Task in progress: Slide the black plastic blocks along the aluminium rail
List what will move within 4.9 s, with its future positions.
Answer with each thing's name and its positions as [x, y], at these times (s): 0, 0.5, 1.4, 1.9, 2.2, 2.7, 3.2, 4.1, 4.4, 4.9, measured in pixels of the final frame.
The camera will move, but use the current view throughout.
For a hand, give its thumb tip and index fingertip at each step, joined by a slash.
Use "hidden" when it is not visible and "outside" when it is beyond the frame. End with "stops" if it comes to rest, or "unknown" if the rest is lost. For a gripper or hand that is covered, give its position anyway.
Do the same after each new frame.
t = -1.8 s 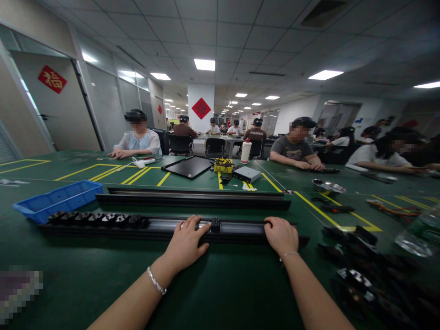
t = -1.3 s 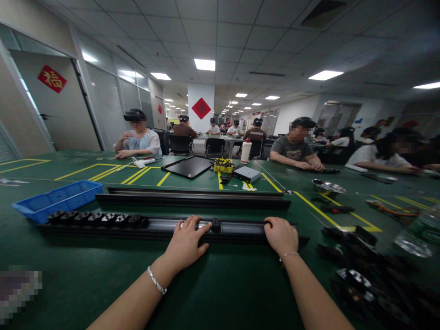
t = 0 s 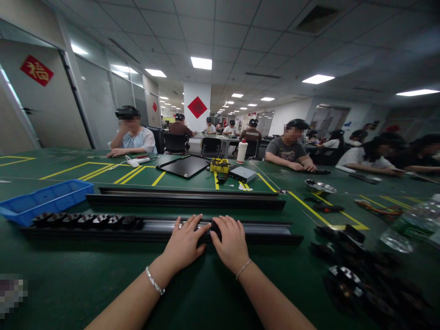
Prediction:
black plastic block: [214, 226] [216, 226] [219, 224] [220, 225] [220, 225] [222, 225] [222, 224] [226, 225] stops
right hand: [213, 232]/[213, 220] [212, 228]/[213, 221] [216, 225]/[217, 220] [217, 225]/[218, 220] [217, 225]/[218, 220] [220, 225]/[221, 220] [220, 225]/[221, 220] [225, 225]/[224, 223] [225, 225]/[225, 223] [225, 224]/[228, 223]

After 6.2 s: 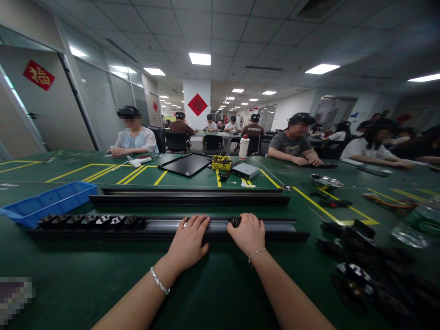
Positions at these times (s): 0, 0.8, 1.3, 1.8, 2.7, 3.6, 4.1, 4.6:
black plastic block: [235, 221] [241, 222] [244, 220] [245, 221] [248, 220] [252, 221] stops
right hand: [233, 223]/[238, 218] [237, 223]/[244, 216] [241, 223]/[245, 215] [244, 223]/[246, 213] [247, 223]/[249, 209] [248, 223]/[251, 218] stops

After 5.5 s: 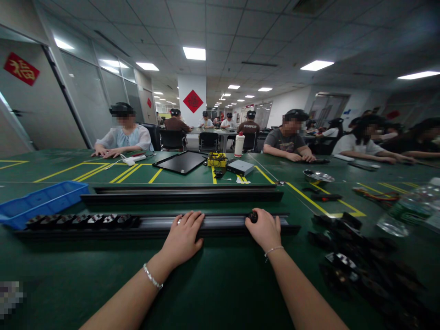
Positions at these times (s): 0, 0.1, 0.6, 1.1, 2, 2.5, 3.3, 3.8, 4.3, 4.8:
black plastic block: [253, 216] [253, 217] [254, 216] [256, 215] [259, 214] [262, 214] [263, 214] [264, 214] [266, 213] [270, 214]
left hand: [200, 237]/[205, 216] [200, 237]/[206, 217] [200, 238]/[202, 227] stops
right hand: [250, 219]/[252, 212] [250, 219]/[252, 212] [251, 217]/[253, 211] [253, 216]/[253, 210] [256, 216]/[257, 208] [259, 216]/[259, 207] [258, 215]/[264, 209] [259, 215]/[263, 210] [262, 215]/[264, 209] [265, 215]/[272, 208]

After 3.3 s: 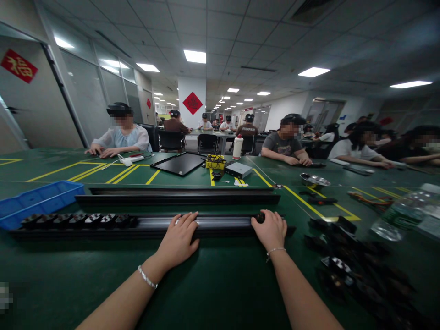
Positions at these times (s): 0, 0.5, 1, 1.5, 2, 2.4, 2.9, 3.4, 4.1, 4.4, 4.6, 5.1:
black plastic block: [260, 217] [261, 217] [263, 217] [267, 217] [270, 218] [271, 218] [273, 218] [275, 218] [277, 217] [279, 217] [279, 217] [282, 217]
right hand: [255, 218]/[261, 212] [256, 218]/[260, 213] [259, 218]/[261, 212] [262, 219]/[269, 211] [265, 218]/[269, 214] [265, 218]/[269, 213] [267, 217]/[271, 214] [270, 218]/[273, 215] [272, 218]/[275, 215] [273, 217]/[277, 214] [274, 217]/[279, 214] [278, 217]/[281, 214]

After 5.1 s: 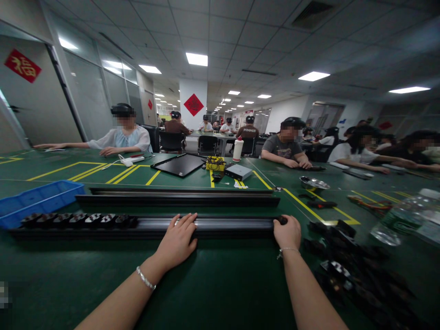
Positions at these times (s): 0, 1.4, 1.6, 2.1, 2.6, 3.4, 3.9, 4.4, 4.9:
black plastic block: [282, 220] [290, 221] [291, 221] [291, 221] [292, 221] [300, 224] [306, 223] hidden hidden
right hand: [277, 220]/[280, 216] [285, 219]/[289, 217] [285, 219]/[289, 217] [286, 219]/[291, 217] [287, 219]/[291, 217] [292, 222]/[298, 220] [298, 220]/[305, 219] [292, 243]/[296, 243] [293, 244]/[297, 245]

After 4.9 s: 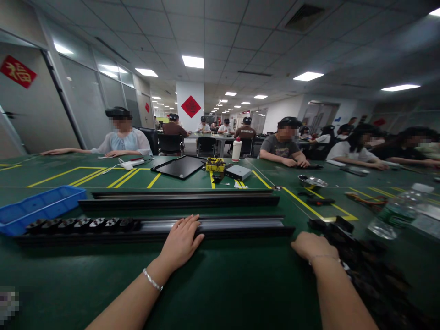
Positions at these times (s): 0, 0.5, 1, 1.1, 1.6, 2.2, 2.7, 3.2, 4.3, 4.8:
black plastic block: [135, 225] hidden hidden hidden [135, 224] [137, 224] [140, 225] [143, 225] [146, 224] [147, 224]
left hand: [202, 235]/[202, 225] [161, 217]/[156, 205] [152, 217]/[138, 206] [151, 216]/[137, 206] [139, 222]/[126, 215] [135, 231]/[125, 225] [136, 231]/[128, 227] [136, 232]/[133, 228] stops
right hand: [294, 242]/[298, 242] [260, 221]/[256, 214] [259, 221]/[256, 214] [260, 221]/[255, 214] [260, 222]/[256, 214] [260, 221]/[255, 214] [260, 221]/[255, 214] [260, 221]/[255, 214] [260, 221]/[255, 214] [264, 220]/[265, 214]

